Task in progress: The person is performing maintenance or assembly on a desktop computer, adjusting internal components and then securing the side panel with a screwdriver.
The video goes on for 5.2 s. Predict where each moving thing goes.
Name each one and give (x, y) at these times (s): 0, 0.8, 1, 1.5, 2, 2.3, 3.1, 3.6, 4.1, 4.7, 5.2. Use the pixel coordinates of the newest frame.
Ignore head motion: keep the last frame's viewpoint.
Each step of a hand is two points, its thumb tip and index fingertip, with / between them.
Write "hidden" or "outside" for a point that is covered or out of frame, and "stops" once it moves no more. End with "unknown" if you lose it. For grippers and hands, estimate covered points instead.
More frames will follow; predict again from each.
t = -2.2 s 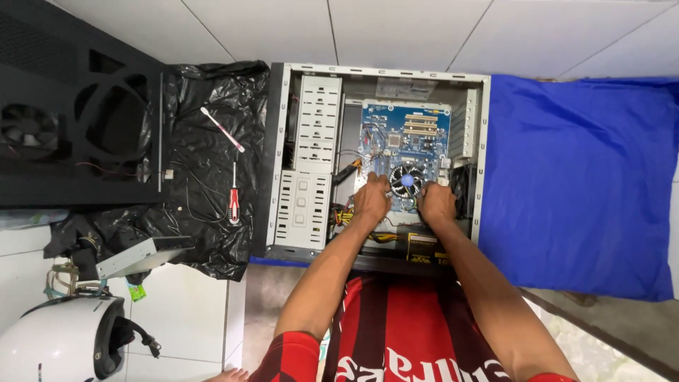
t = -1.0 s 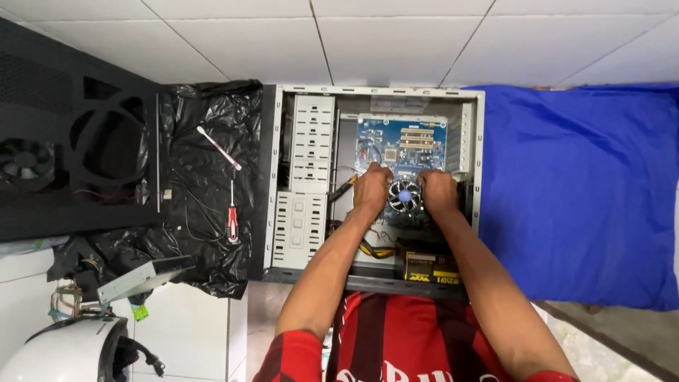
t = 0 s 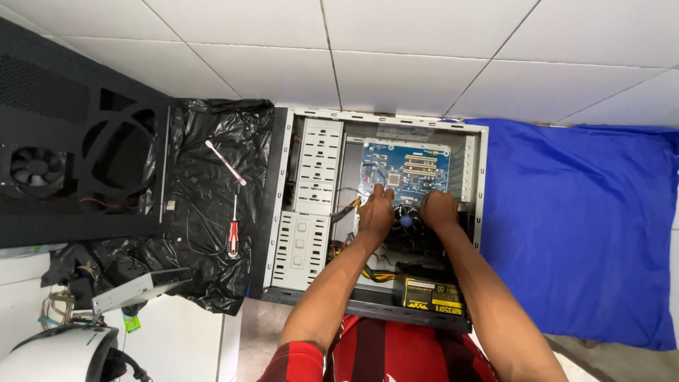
silver optical drive: (140, 290) (140, 290) (140, 290) (124, 300) (190, 281) (253, 277) (271, 277) (262, 278) (252, 272) (259, 275) (258, 277)
left hand: (387, 207)/(391, 202) (388, 211)/(393, 200) (377, 224)/(379, 226) (146, 294)/(137, 270) (154, 304)/(156, 278) (200, 292)/(220, 270) (234, 275)/(243, 272) (227, 277)/(233, 268) (217, 283)/(218, 257) (222, 284)/(232, 267) (231, 284)/(231, 268)
right hand: (425, 202)/(425, 206) (431, 204)/(428, 201) (426, 211)/(427, 206) (425, 250)/(425, 241) (342, 278)/(340, 270) (277, 297)/(270, 287) (256, 297)/(252, 286) (283, 295)/(281, 287) (315, 303)/(314, 297) (319, 299)/(321, 295) (327, 294)/(330, 289)

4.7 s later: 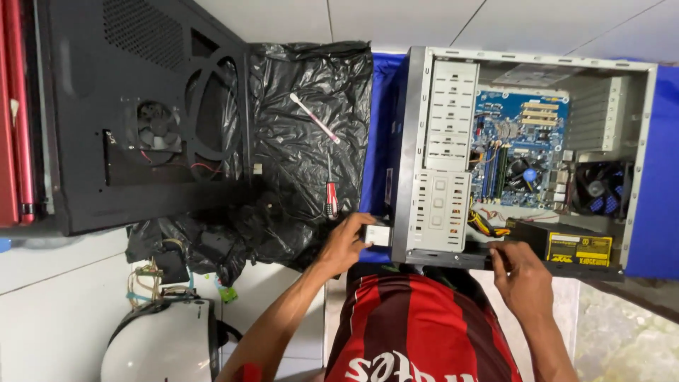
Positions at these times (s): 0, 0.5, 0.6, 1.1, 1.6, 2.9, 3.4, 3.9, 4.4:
yellow and black cable bundle: (483, 223) (483, 223) (483, 223) (483, 223) hidden (476, 188) (489, 198) (484, 209) (484, 213)
left hand: (361, 244)/(372, 225) (376, 243)/(376, 226) (373, 244)/(372, 226) (377, 250)/(372, 217) (342, 239)/(354, 215) (378, 245)/(380, 218) (401, 248)/(390, 219) (380, 253)/(388, 228) (38, 218)/(2, 235)
right hand: (495, 251)/(493, 248) (483, 247)/(485, 242) (478, 246)/(471, 242) (453, 245)/(445, 238) (443, 214)/(445, 216) (485, 197)/(482, 185) (474, 207)/(470, 203) (467, 230)/(468, 233) (497, 223)/(495, 218)

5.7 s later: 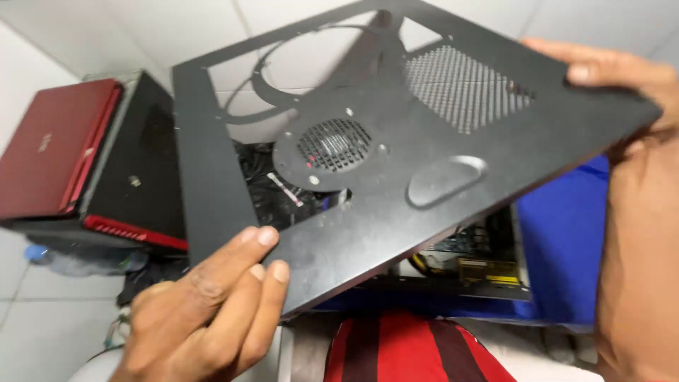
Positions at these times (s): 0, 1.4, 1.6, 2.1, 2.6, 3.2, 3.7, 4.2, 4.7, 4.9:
black vented side panel: (366, 154) (477, 206) (457, 205) (427, 213) (424, 215) (427, 219) stops
left hand: (268, 252)/(285, 276) (429, 268)/(439, 270) (410, 270)/(418, 276) (403, 274)/(411, 281) (350, 232)/(330, 214) (360, 244)/(335, 231) (362, 246)/(336, 233) (359, 248)/(339, 234) (358, 242)/(336, 228) (362, 243)/(338, 230)
right hand: (573, 82)/(527, 47) (604, 210)/(584, 224) (566, 177)/(553, 182) (510, 171)/(510, 168) (516, 173)/(510, 155) (504, 182)/(508, 170) (513, 178)/(516, 163) (508, 177)/(510, 157) stops

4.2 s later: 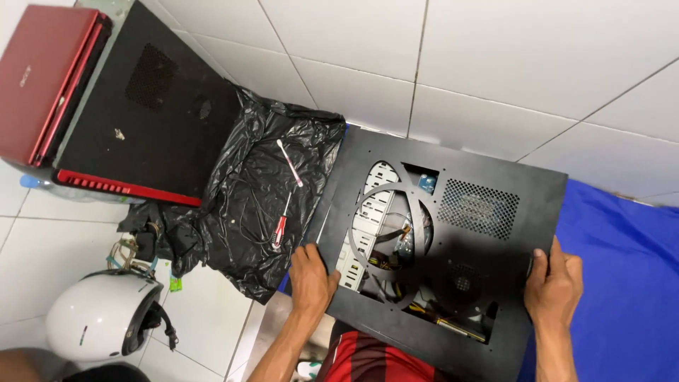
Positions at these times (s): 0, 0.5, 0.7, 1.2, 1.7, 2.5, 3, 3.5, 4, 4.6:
left hand: (335, 272)/(316, 254) (335, 267)/(315, 247) (340, 269)/(317, 248) (337, 269)/(314, 247) (339, 268)/(315, 249) (340, 269)/(316, 250) (322, 256)/(306, 240) (317, 256)/(303, 240) (321, 253)/(305, 239) (316, 254)/(299, 245)
right hand: (541, 255)/(554, 232) (540, 259)/(554, 240) (541, 255)/(553, 234) (545, 259)/(556, 241) (548, 259)/(559, 244) (548, 258)/(558, 243) (564, 260)/(558, 247) (601, 241)/(586, 218) (588, 277)/(600, 262) (508, 303)/(529, 292)

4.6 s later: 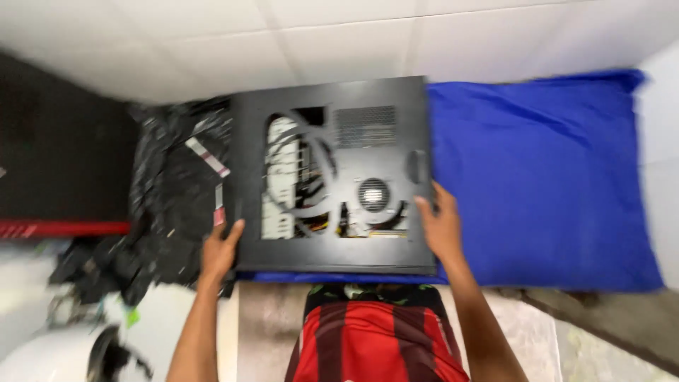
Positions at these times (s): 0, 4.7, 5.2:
left hand: (240, 222)/(226, 223) (191, 115)/(196, 109) (182, 117)/(191, 104)

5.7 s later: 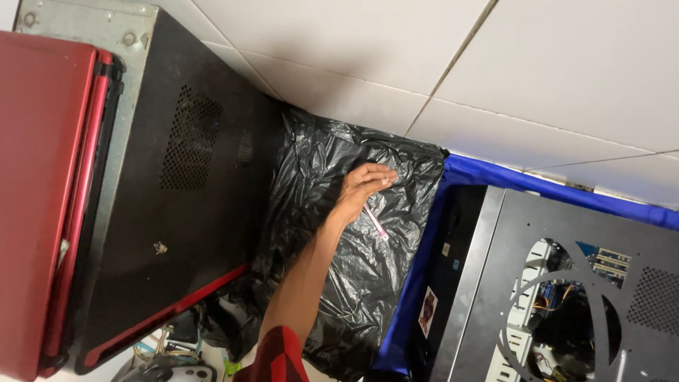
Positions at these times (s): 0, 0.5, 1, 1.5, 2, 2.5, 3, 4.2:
red-handled screwdriver: hidden (553, 381) outside outside outside outside outside outside
small screw: hidden (426, 255) outside outside outside outside outside outside
left hand: (387, 183)/(389, 168) (427, 255)/(427, 251) outside outside outside outside outside outside

